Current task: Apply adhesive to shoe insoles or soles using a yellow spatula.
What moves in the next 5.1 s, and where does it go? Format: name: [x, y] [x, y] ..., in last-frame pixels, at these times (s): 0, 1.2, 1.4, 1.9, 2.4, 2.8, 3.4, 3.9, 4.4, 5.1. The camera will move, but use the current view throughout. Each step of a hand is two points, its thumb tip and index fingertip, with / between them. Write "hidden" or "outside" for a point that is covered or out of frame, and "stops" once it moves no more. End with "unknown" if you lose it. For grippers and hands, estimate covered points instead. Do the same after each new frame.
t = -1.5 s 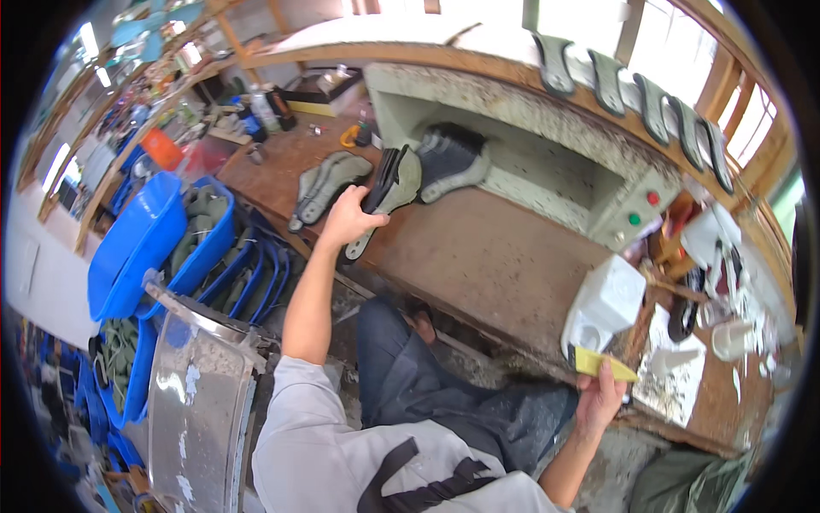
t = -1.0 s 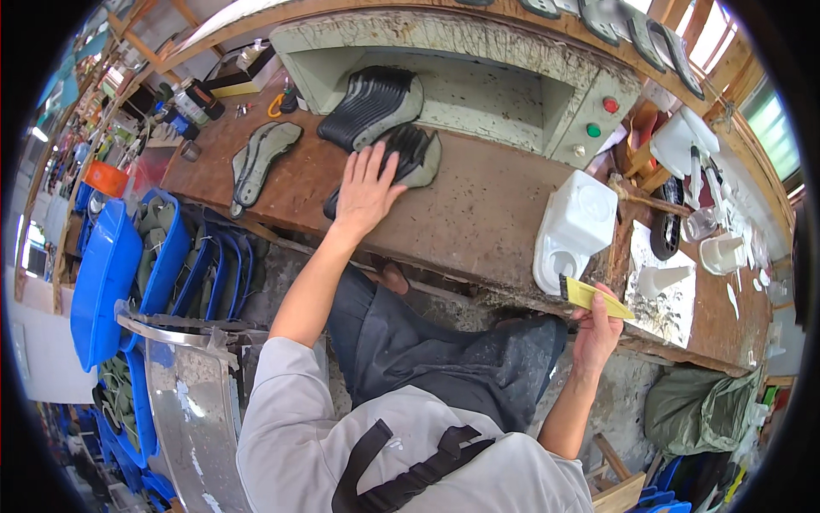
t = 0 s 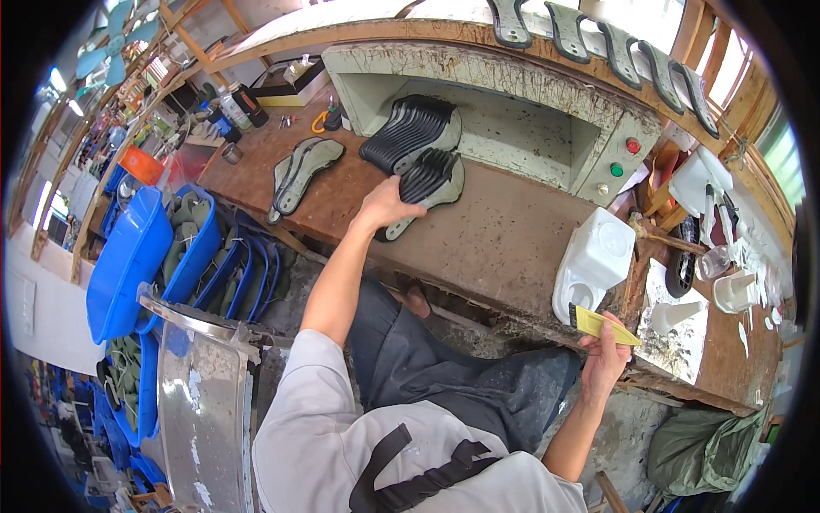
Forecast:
yellow adhesive spatula brush: [602, 326] [597, 321] [593, 322] [600, 319] [600, 334] [604, 332] [590, 382] [576, 411] [562, 433] [531, 450]
black-edged grey shoe sole: hidden [472, 279] [489, 301] [497, 318] [510, 319] [535, 333] [514, 365] [514, 370] [522, 363] [527, 363]
left hand: [424, 211]/[394, 171] [512, 299]/[496, 260] [517, 317]/[504, 277] [518, 328]/[513, 299] [528, 336]/[507, 306] [551, 358]/[544, 343] [521, 385]/[485, 378] [504, 395]/[474, 388] [513, 386]/[495, 377] [553, 357]/[517, 349]
right hand: [610, 323]/[605, 312] [592, 319]/[595, 314] [587, 321]/[591, 314] [601, 315]/[597, 312] [596, 325]/[594, 324] [596, 330]/[607, 320] [578, 384]/[595, 367] [564, 411]/[580, 395] [548, 436]/[565, 418] [522, 450]/[541, 441]

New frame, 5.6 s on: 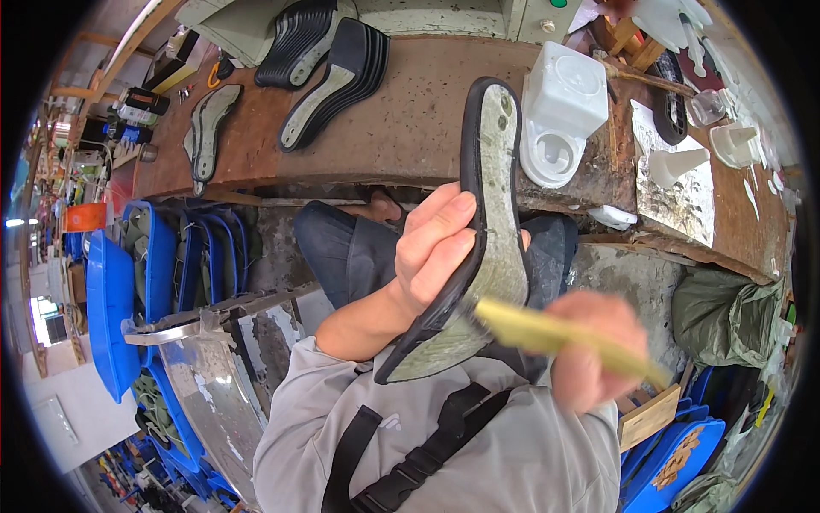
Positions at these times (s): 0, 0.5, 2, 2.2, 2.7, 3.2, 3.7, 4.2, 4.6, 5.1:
yellow adhesive spatula brush: [561, 337] [602, 174] [536, 305] [533, 331] [541, 369] [559, 367] [572, 373] [583, 340] [610, 382] [577, 326]
black-edged grey shoe sole: [487, 256] [430, 185] [477, 225] [478, 235] [498, 258] [506, 284] [512, 291] [503, 261] [496, 260] [502, 286]
left hand: [525, 224]/[470, 227] [476, 176]/[433, 129] [525, 194]/[479, 151] [527, 202]/[483, 154] [514, 224]/[510, 179] [522, 292]/[535, 224] [522, 329]/[551, 248] [526, 313]/[540, 253] [503, 345]/[531, 294] [486, 374]/[517, 334]
right hand: [558, 342]/[566, 331] [603, 171]/[599, 164] [516, 312]/[535, 283] [531, 339]/[539, 307] [520, 371]/[538, 349] [535, 362]/[558, 342] [560, 379]/[576, 359] [578, 346]/[587, 335] [601, 421]/[612, 381] [553, 341]/[567, 303]

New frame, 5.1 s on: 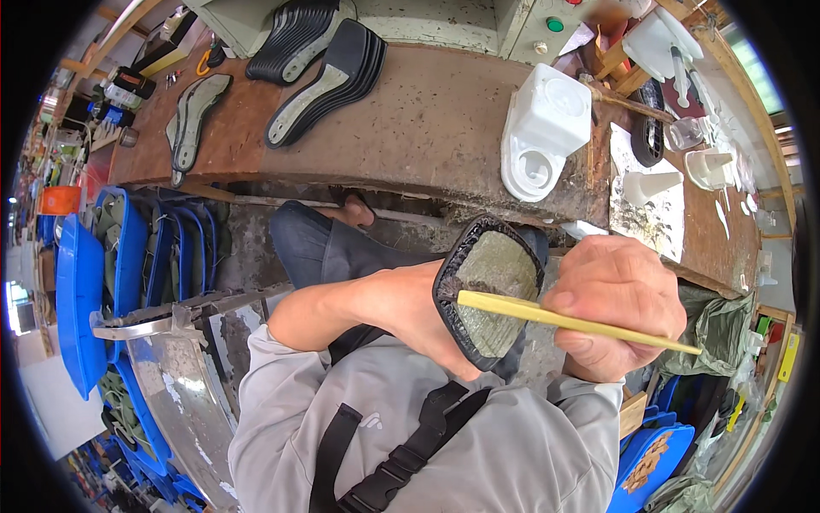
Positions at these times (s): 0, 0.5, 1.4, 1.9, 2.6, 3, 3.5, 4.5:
yellow adhesive spatula brush: [570, 322] [571, 341] [584, 367] [557, 188] [568, 178] [579, 218] [583, 267] [535, 353]
black-edged grey shoe sole: [488, 290] [483, 291] [471, 217] [428, 192] [490, 184] [502, 191] [507, 203] [490, 191]
left hand: [472, 373]/[502, 336] [463, 381]/[513, 341] [480, 330]/[529, 246] [391, 174]/[441, 173] [448, 206]/[496, 217] [448, 229]/[506, 229] [454, 228]/[513, 236] [436, 182]/[528, 186]
right hand: [548, 336]/[563, 302] [550, 364]/[556, 333] [572, 361]/[573, 351] [552, 183]/[554, 179] [567, 172]/[564, 165] [568, 230]/[578, 198] [565, 280]/[591, 249] [515, 353]/[530, 327]

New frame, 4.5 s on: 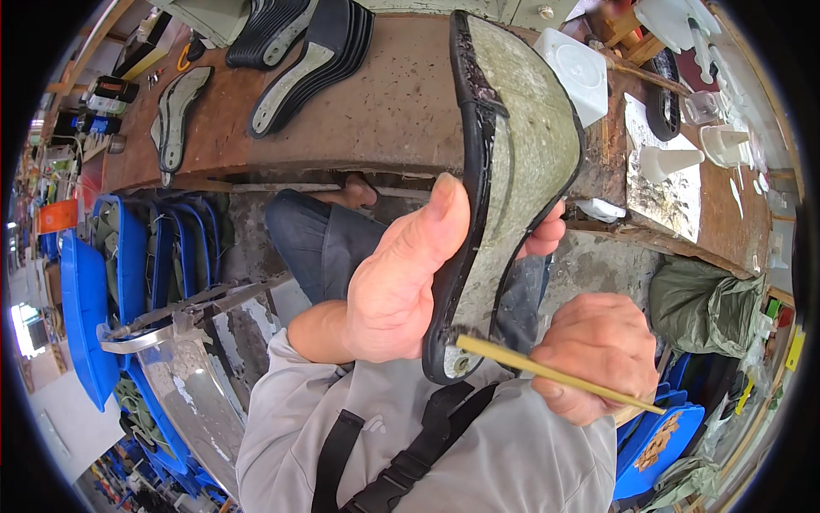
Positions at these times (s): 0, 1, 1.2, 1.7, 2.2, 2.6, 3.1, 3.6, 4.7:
yellow adhesive spatula brush: [553, 373] [536, 404] [553, 384] [604, 350] [582, 336] [548, 365] [608, 337] [650, 323] [658, 122]
black-edged grey shoe sole: [502, 186] [438, 172] [453, 184] [438, 176] [451, 159] [447, 161] [441, 179] [489, 197] hidden
left hand: [434, 180]/[548, 177] [319, 115]/[458, 72] [352, 103]/[487, 81] [327, 105]/[465, 61] [329, 121]/[474, 71] [348, 133]/[489, 88] [326, 116]/[477, 70] [396, 291]/[516, 209] unknown
right hand: [531, 371]/[549, 347] [538, 432]/[533, 438] [534, 415]/[539, 405] [589, 357]/[607, 331] [549, 363]/[565, 328] [523, 370]/[549, 344] [579, 357]/[599, 318] [612, 314]/[642, 282] [668, 117]/[647, 143]

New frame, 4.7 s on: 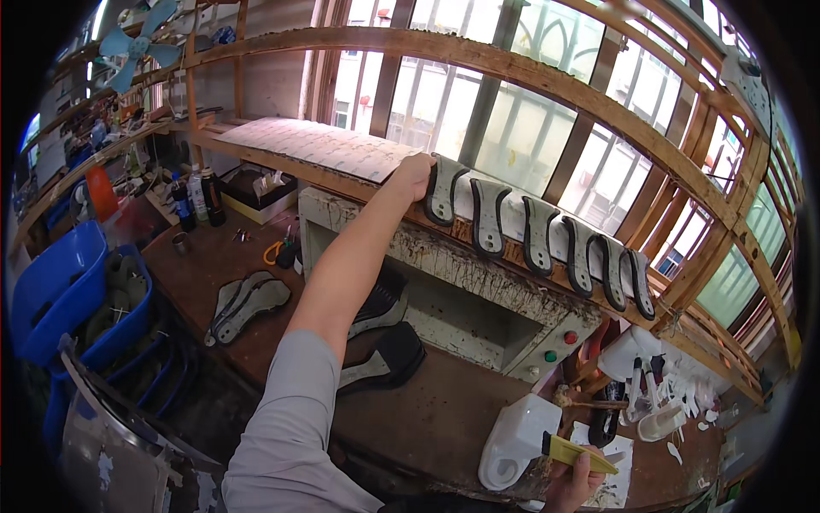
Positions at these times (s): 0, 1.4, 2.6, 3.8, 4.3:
yellow adhesive spatula brush: [579, 455] [517, 482] [530, 498] outside outside
black-edged grey shoe sole: hidden [403, 454] [452, 509] outside outside
left hand: [435, 157]/[447, 161] [433, 463]/[427, 429] outside/[448, 512] outside outside
right hand: [586, 451]/[568, 468] [513, 480]/[516, 476] [525, 495]/[532, 488] outside outside

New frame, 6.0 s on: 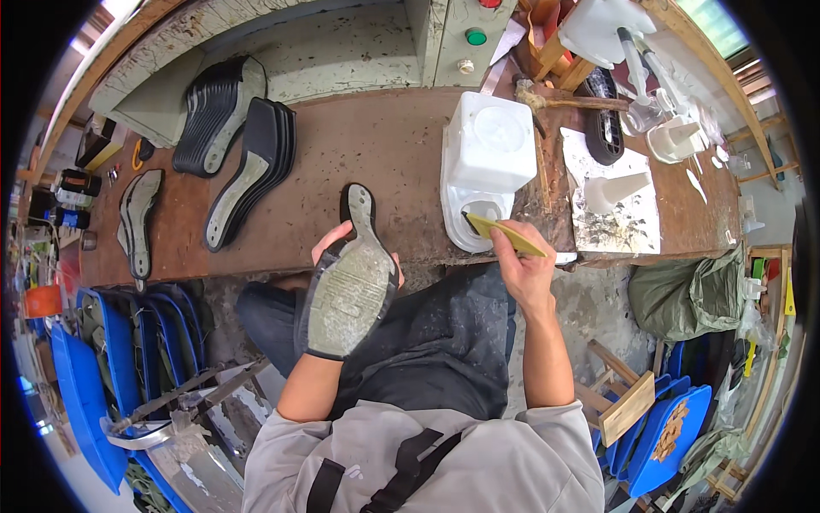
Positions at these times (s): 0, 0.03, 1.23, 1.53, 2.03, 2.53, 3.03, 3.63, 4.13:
yellow adhesive spatula brush: [505, 233] [503, 234] [482, 442] [520, 232] [513, 230] [492, 358] [457, 477] [475, 477] [501, 469]
black-edged grey shoe sole: [351, 276] [351, 274] [397, 333] [349, 279] [331, 266] [388, 340] [406, 366] [435, 387] [436, 386]
left hand: [397, 260]/[358, 224] [399, 259]/[363, 222] [431, 289]/[385, 266] [395, 260]/[344, 223] [393, 239]/[351, 214] [452, 305]/[376, 285] [461, 324]/[402, 299] [462, 392]/[455, 336] [465, 391]/[462, 332]
right hand: [499, 231]/[500, 223] [497, 232]/[498, 224] [455, 455]/[460, 439] [511, 229]/[511, 221] [509, 225]/[505, 222] [481, 360]/[480, 342] [438, 478]/[447, 466] [456, 471]/[463, 466] [481, 486]/[480, 481]

